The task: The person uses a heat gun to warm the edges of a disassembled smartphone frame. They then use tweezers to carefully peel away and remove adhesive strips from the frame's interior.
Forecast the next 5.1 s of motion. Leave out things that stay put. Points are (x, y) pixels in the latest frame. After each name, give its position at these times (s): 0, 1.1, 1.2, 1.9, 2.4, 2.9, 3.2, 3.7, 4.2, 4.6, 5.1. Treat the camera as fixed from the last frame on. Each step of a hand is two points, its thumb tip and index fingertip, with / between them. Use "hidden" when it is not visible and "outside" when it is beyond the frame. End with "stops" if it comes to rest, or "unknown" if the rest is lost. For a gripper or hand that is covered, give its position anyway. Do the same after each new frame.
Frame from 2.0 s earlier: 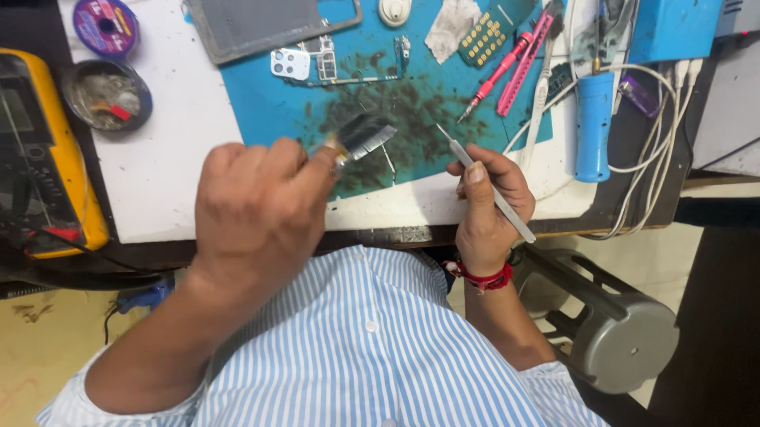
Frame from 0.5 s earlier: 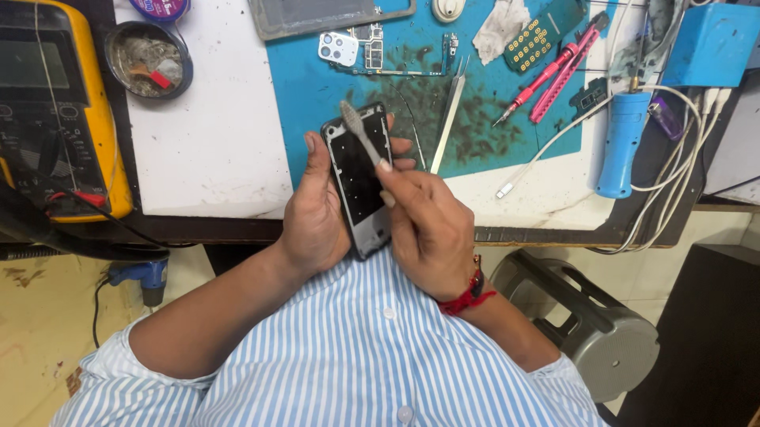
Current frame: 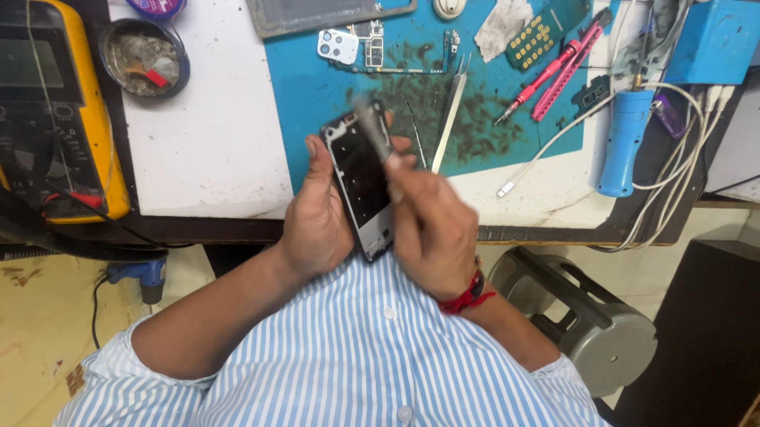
smartphone frame: (362, 184) (367, 179) (366, 176) (367, 190) (366, 191) (364, 185) (366, 188) (350, 171) (302, 112) (348, 150) (359, 159)
grey and white toothbrush: (389, 161) (384, 158) (407, 131) (442, 158) (391, 165) (426, 147) (405, 156) (403, 178) (404, 208) (404, 141) (413, 137)
left hand: (308, 134)/(390, 135) (309, 141)/(386, 122) (310, 139)/(393, 131) (308, 134)/(399, 130) (313, 143)/(398, 141) (301, 140)/(390, 134) (303, 142)/(395, 141) (286, 133)/(372, 115) (211, 89)/(316, 61) (279, 114)/(372, 109) (290, 112)/(382, 92)
right hand: (400, 191)/(391, 161) (400, 177)/(394, 149) (414, 168)/(412, 136) (441, 187)/(450, 157) (398, 197)/(400, 171) (426, 184)/(433, 154) (411, 189)/(416, 161) (401, 204)/(404, 176) (407, 227)/(404, 205) (412, 174)/(409, 146) (419, 171)/(423, 141)

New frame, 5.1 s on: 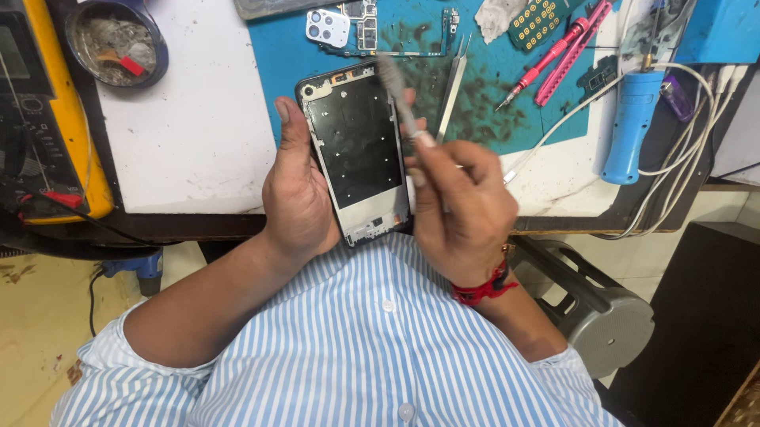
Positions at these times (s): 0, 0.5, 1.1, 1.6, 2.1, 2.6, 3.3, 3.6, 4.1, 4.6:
smartphone frame: (355, 154) (310, 108) (271, 91) (265, 87) (307, 112) (212, 58) (344, 138) (393, 134) (376, 140) (399, 145)
grey and white toothbrush: (413, 130) (428, 188) (383, 218) (372, 231) (339, 169) (395, 217) (573, 62) stops
metal tweezers: (454, 93) (454, 93) (454, 93) (454, 93) (454, 93) (454, 93) (470, 98) (531, 147) (487, 168) (455, 151)
left hand: (278, 105)/(379, 80) (214, 81)/(325, 56) (154, 72)/(273, 34) (151, 71)/(258, 36) (205, 95)/(306, 31) (84, 44)/outside (206, 99)/(329, 86) (316, 107)/(347, 86) (292, 109)/(303, 73) (307, 107)/(303, 42)
right hand: (419, 166)/(425, 135) (434, 206)/(428, 185) (411, 226)/(395, 210) (397, 249)/(380, 231) (359, 206)/(347, 178) (414, 232)/(403, 212) (465, 118)/(472, 95) (528, 139)/(564, 108) (450, 157)/(473, 113) (404, 179)/(433, 114)

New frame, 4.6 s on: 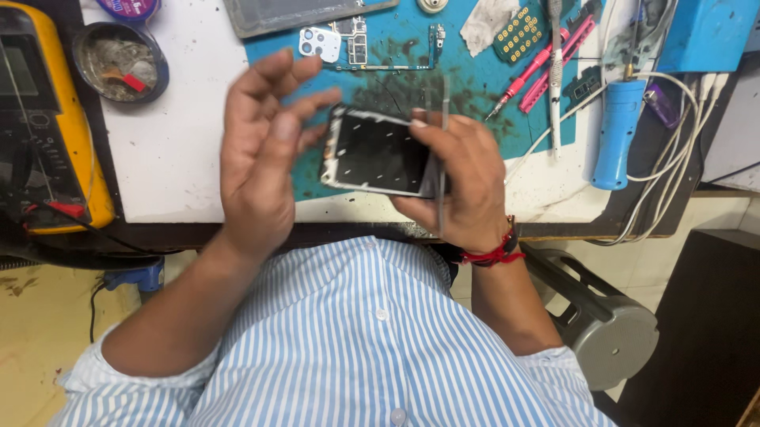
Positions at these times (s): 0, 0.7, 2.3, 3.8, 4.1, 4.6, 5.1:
smartphone frame: (386, 154) (424, 157) (506, 149) (405, 113) stops
metal tweezers: (441, 160) (471, 171) (531, 192) (413, 145) stops
copper-backed phone display panel: hidden outside outside (385, 100) stops
left hand: (292, 118)/(288, 57) (329, 108)/(344, 56) (366, 48)/(385, 7) (362, 165)/(365, 142) (362, 163)/(363, 144) stops
right hand: (392, 188)/(417, 124) (407, 194)/(454, 131) (463, 189)/(544, 133) (375, 132)/(375, 114) (374, 135)/(373, 118) stops

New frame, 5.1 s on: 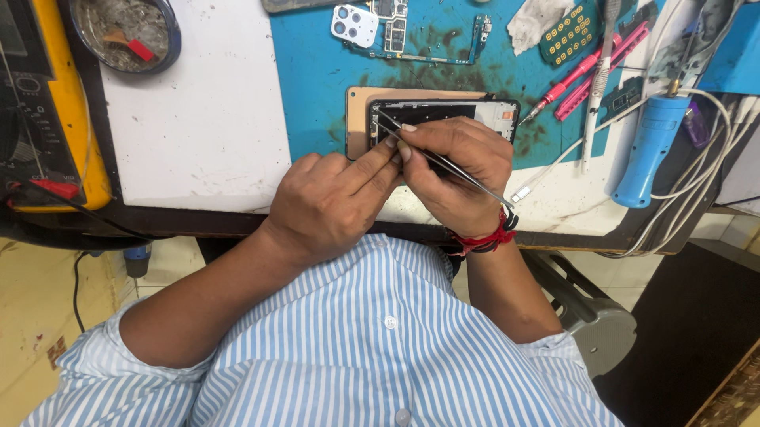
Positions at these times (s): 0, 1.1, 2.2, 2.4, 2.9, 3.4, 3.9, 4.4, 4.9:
smartphone frame: (444, 125) (448, 135) (453, 142) (452, 147) (445, 171) (438, 172) (440, 151) (435, 144) (434, 140)
metal tweezers: (445, 161) (460, 163) (569, 187) (564, 198) (609, 236) (546, 294) (512, 214) (502, 206) (513, 188)
left hand: (394, 175)/(392, 157) (399, 179)/(395, 158) (404, 180)/(399, 164) (404, 181)/(399, 166) (394, 203)/(391, 185) (432, 255)/(409, 227) (440, 193)/(437, 142) (432, 186)/(431, 137) (434, 184)/(431, 132)
right hand: (407, 147)/(408, 127) (433, 132)/(438, 120) (545, 144)/(556, 137) (544, 159)/(553, 154) (570, 195)/(572, 193) (506, 267)/(510, 259) (502, 198)/(521, 174) (494, 176)/(501, 157) (497, 159)/(505, 136)

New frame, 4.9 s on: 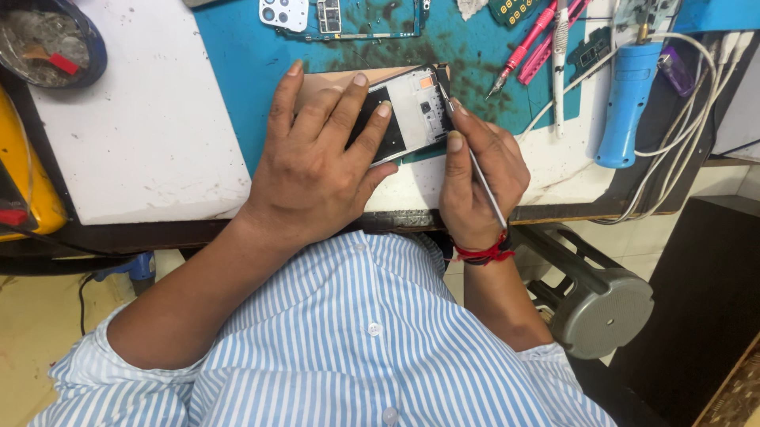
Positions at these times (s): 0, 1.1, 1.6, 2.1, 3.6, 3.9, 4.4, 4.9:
smartphone frame: (382, 120) (382, 115) (377, 110) (377, 112) (376, 112) (376, 112) (378, 115) (364, 131)
metal tweezers: (474, 161) (476, 142) (457, 139) (443, 144) (447, 148) (451, 142) (430, 156) (485, 157)
left hand: (393, 168)/(379, 111) (397, 164)/(382, 103) (397, 161)/(381, 98) (398, 160)/(381, 100) (396, 160)/(380, 99) (394, 160)/(378, 99) (391, 165)/(377, 104) (369, 177)/(378, 121)
right hand: (453, 132)/(457, 106) (453, 112)/(455, 90) (434, 109)/(435, 87) (424, 116)/(424, 91) (422, 117)/(421, 93) (429, 113)/(429, 89) (415, 123)/(415, 101) (455, 140)/(465, 113)

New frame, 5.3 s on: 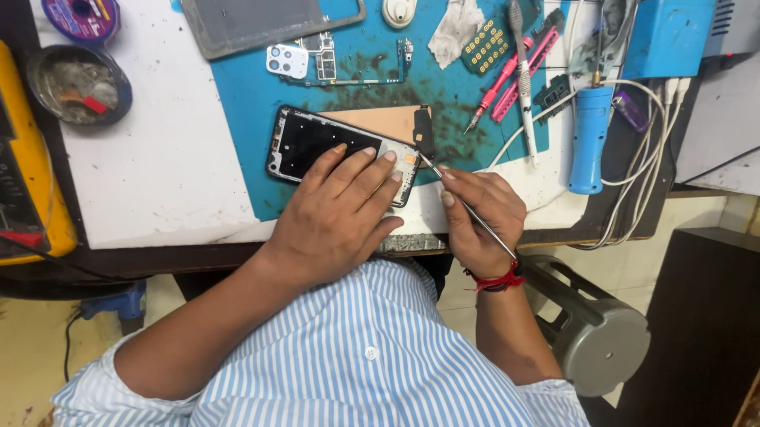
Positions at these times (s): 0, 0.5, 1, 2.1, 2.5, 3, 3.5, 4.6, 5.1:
smartphone frame: (343, 155) (342, 153) (331, 150) (325, 145) (325, 146) (336, 149) stops
metal tweezers: (467, 206) (464, 203) (408, 163) (357, 131) (349, 147) (446, 195) (463, 211) (431, 208) (437, 209)
left hand: (395, 223)/(393, 176) (393, 212)/(392, 171) (373, 206)/(383, 173) (373, 203)/(375, 179) (367, 206)/(368, 181) (372, 203)/(385, 169) (374, 208)/(385, 174) (377, 200)/(389, 170) (379, 202)/(390, 168)
right hand: (445, 190)/(447, 175) (440, 184)/(442, 169) (373, 149)/(365, 133) (316, 130)/(306, 110) (325, 134)/(316, 115) (412, 170)/(411, 155) (434, 182)/(435, 171) (416, 188)/(415, 174) (421, 190)/(424, 176)

